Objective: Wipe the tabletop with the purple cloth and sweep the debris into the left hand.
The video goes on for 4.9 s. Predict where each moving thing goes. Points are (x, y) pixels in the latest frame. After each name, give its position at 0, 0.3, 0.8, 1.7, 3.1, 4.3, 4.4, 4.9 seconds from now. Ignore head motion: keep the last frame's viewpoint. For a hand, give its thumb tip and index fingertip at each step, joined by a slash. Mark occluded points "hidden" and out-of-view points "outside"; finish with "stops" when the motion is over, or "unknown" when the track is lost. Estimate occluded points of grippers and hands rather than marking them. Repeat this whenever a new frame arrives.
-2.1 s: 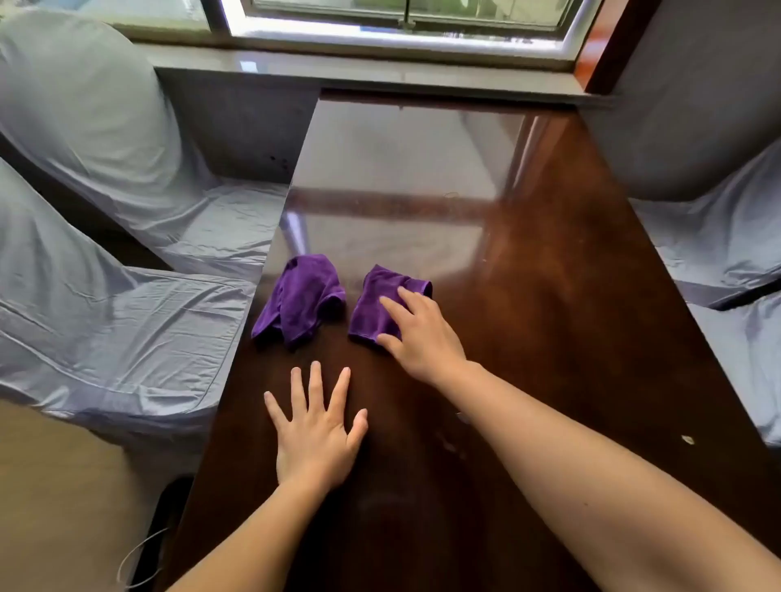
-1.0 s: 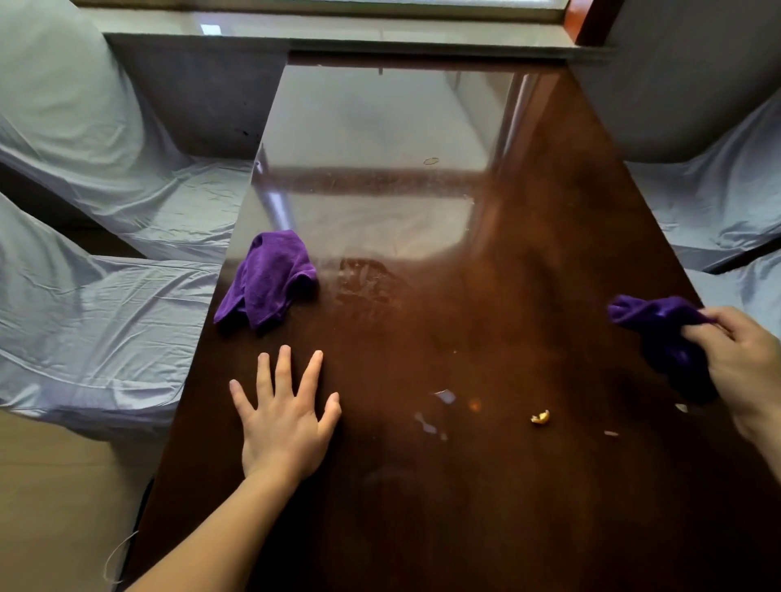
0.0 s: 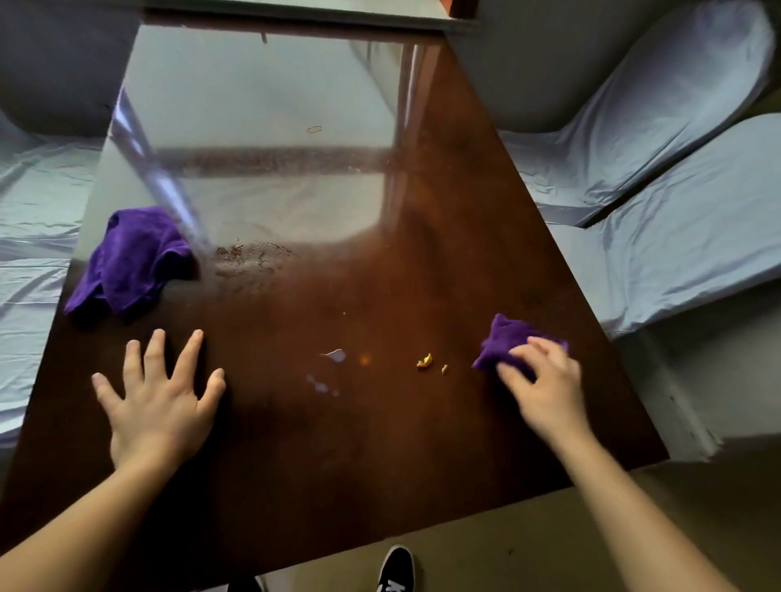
dark purple cloth: (512, 343) (402, 338) (551, 347) (442, 295) (348, 368) (363, 408) (348, 409) (239, 426)
yellow food scraps: (426, 361) (369, 360) (369, 358) (369, 358) (328, 388) (245, 419) stops
left hand: (216, 372)/(191, 335) (217, 371)/(192, 335) (217, 371)/(192, 335) (216, 371)/(191, 334) (216, 371)/(191, 334) (82, 424)/(103, 392) (81, 423)/(102, 392) (46, 431)/(68, 401)
right hand: (496, 374)/(502, 363) (402, 359)/(406, 352) (541, 349)/(548, 336) (426, 311)/(436, 295) (348, 355)/(331, 331) (363, 399)/(365, 365) (345, 409)/(351, 373) (243, 419)/(238, 379)

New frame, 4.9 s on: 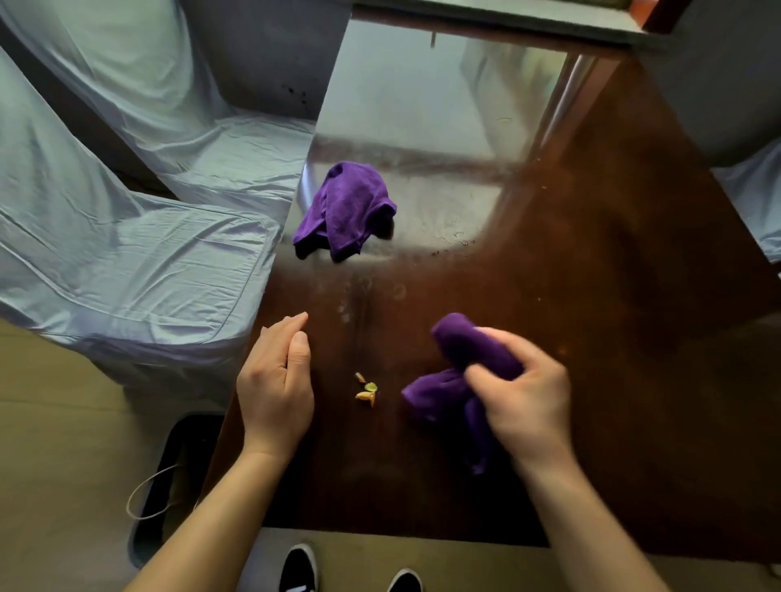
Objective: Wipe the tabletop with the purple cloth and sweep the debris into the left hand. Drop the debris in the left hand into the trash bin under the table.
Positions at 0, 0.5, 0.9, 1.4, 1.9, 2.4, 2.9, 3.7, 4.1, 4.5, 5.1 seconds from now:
dark purple cloth: (464, 378) (393, 396) (422, 392) (275, 390) (242, 387) (283, 377) (333, 353) (177, 389) (154, 395) (154, 396) (150, 391)
yellow food scraps: (366, 391) (366, 389) (339, 389) (262, 391) (249, 393) (238, 394) (238, 395) (165, 427) (136, 466) (148, 460) hidden
left hand: (294, 336)/(305, 315) (264, 331)/(286, 312) (215, 340)/(242, 329) (205, 355)/(237, 338) (217, 366)/(247, 351) (213, 363)/(245, 346) (212, 365)/(243, 348) (132, 406)/(161, 385) (106, 442)/(141, 425) (94, 436)/(133, 419) (100, 430)/(133, 414)
right hand: (469, 372)/(470, 330) (389, 403)/(395, 361) (420, 384)/(425, 342) (271, 398)/(277, 352) (255, 377)/(243, 339) (281, 386)/(282, 340) (329, 346)/(329, 307) (172, 391)/(159, 348) (149, 393)/(131, 355) (146, 393)/(127, 356) (144, 386)/(126, 349)

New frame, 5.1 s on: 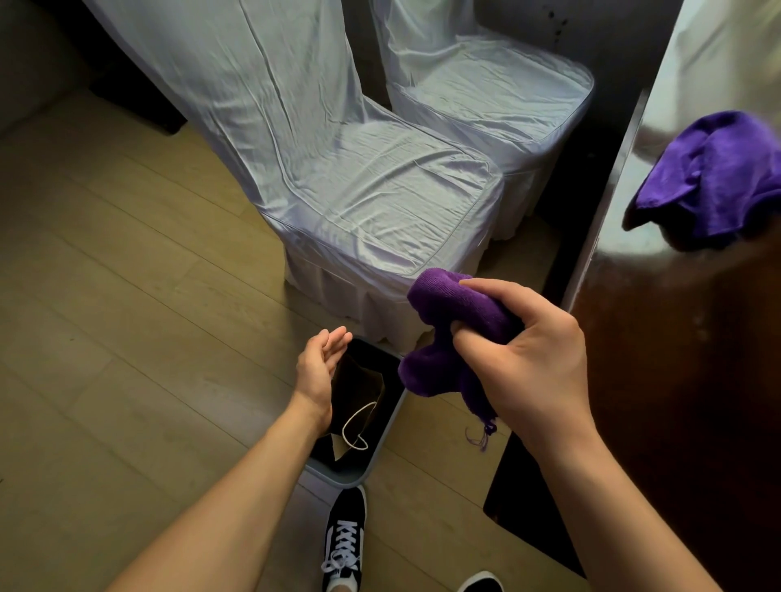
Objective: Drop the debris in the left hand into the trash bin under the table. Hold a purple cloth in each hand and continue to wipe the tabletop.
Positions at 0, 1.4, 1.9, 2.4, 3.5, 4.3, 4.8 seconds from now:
dark purple cloth: (451, 336) outside outside outside (765, 278) (729, 190) (751, 191)
bright purple cloth: (711, 178) (711, 178) (711, 178) (711, 178) (702, 171) outside outside
left hand: (326, 334)/(347, 329) outside outside outside outside (725, 266)/(759, 218) outside
right hand: (457, 330)/(458, 280) outside outside outside (678, 181)/(700, 151) outside outside

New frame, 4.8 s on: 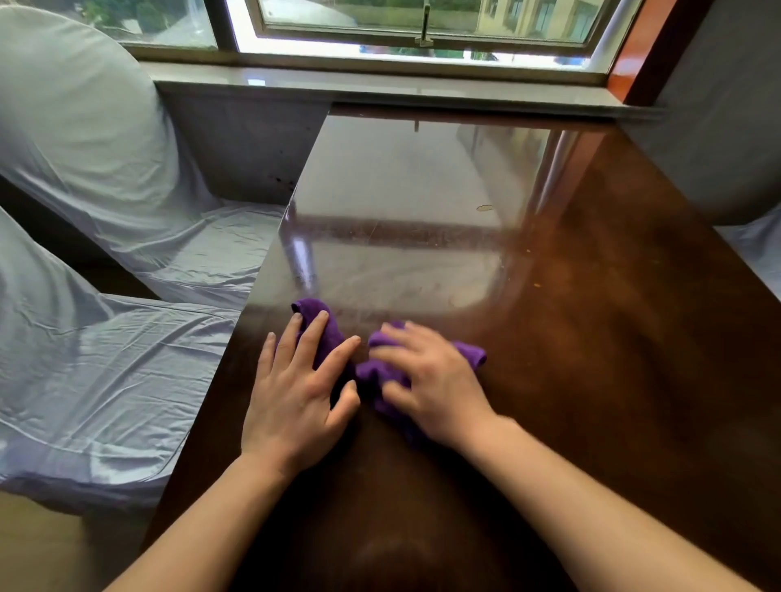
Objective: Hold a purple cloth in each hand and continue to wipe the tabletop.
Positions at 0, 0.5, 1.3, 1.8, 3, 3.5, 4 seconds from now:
dark purple cloth: (317, 336) (320, 333) (300, 348) (309, 371) stops
bright purple cloth: (409, 372) (495, 308) (607, 368) (669, 371) (550, 486) (544, 519) outside
left hand: (350, 388)/(352, 341) (351, 382)/(352, 341) (386, 396)/(394, 355) (473, 416)/(454, 367) (471, 410)/(457, 365) (458, 413)/(453, 375) (465, 544)/(454, 458)
right hand: (386, 399)/(375, 367) (475, 291)/(493, 286) (586, 354)/(586, 332) (671, 363)/(659, 343) (583, 517)/(541, 465) (548, 573)/(504, 515) outside/(631, 572)

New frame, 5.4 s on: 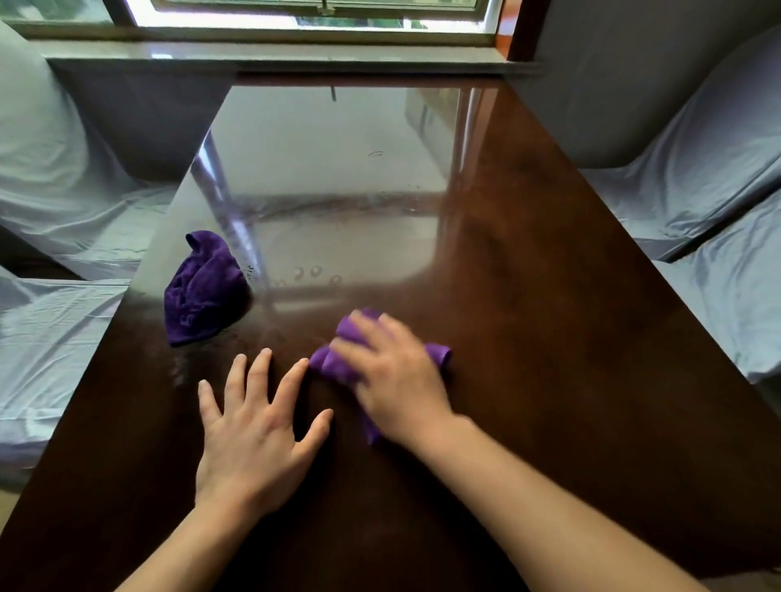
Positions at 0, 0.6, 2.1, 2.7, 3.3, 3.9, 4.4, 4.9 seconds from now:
bright purple cloth: (369, 364) (519, 415) (282, 321) (134, 371) (184, 382) (360, 417) (483, 349) (498, 294)
left hand: (324, 411)/(300, 360) (327, 412)/(299, 359) (133, 455)/(134, 411) (92, 460)/(80, 415) (123, 463)/(120, 427) (251, 429)/(248, 375) (284, 412)/(271, 357) (294, 414)/(286, 377)
right hand: (356, 383)/(342, 352) (487, 438)/(479, 394) (252, 314)/(260, 294) (112, 389)/(108, 373) (177, 404)/(157, 384) (359, 444)/(337, 402) (460, 370)/(450, 333) (493, 285)/(490, 263)

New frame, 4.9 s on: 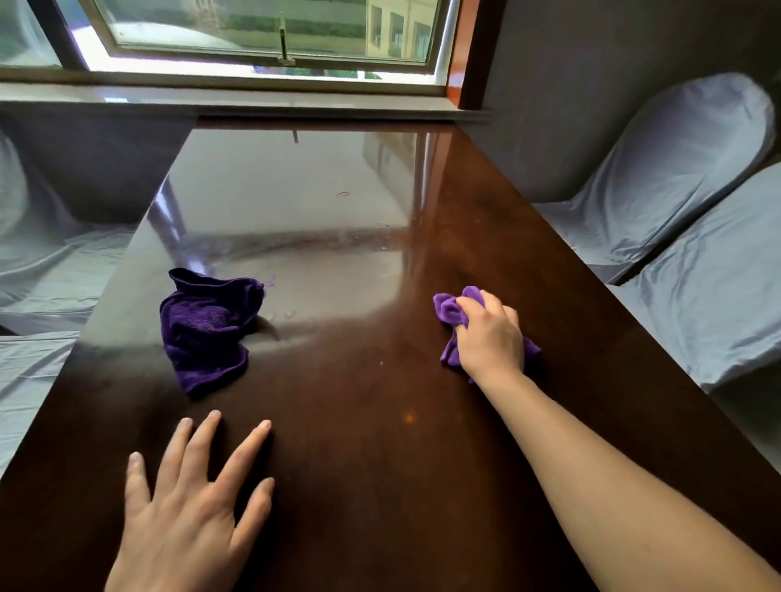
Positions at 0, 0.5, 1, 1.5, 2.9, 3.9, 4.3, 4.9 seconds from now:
dark purple cloth: (209, 327) (209, 327) (209, 327) (209, 327) (209, 327) (209, 327) (209, 327) (240, 315)
bright purple cloth: (473, 327) (349, 360) (607, 417) (601, 432) (474, 527) (84, 493) (96, 373) (164, 316)
left hand: (275, 477)/(261, 433) (272, 473)/(261, 435) (267, 483)/(260, 426) (269, 484)/(270, 424) outside/(56, 535) outside/(8, 545) outside/(30, 563) outside/(32, 564)
right hand: (469, 319)/(464, 297) (344, 385)/(322, 368) (602, 439)/(593, 398) (577, 440)/(569, 400) (446, 568)/(434, 504) (59, 513)/(50, 478) (93, 365)/(87, 341) (155, 325)/(165, 284)

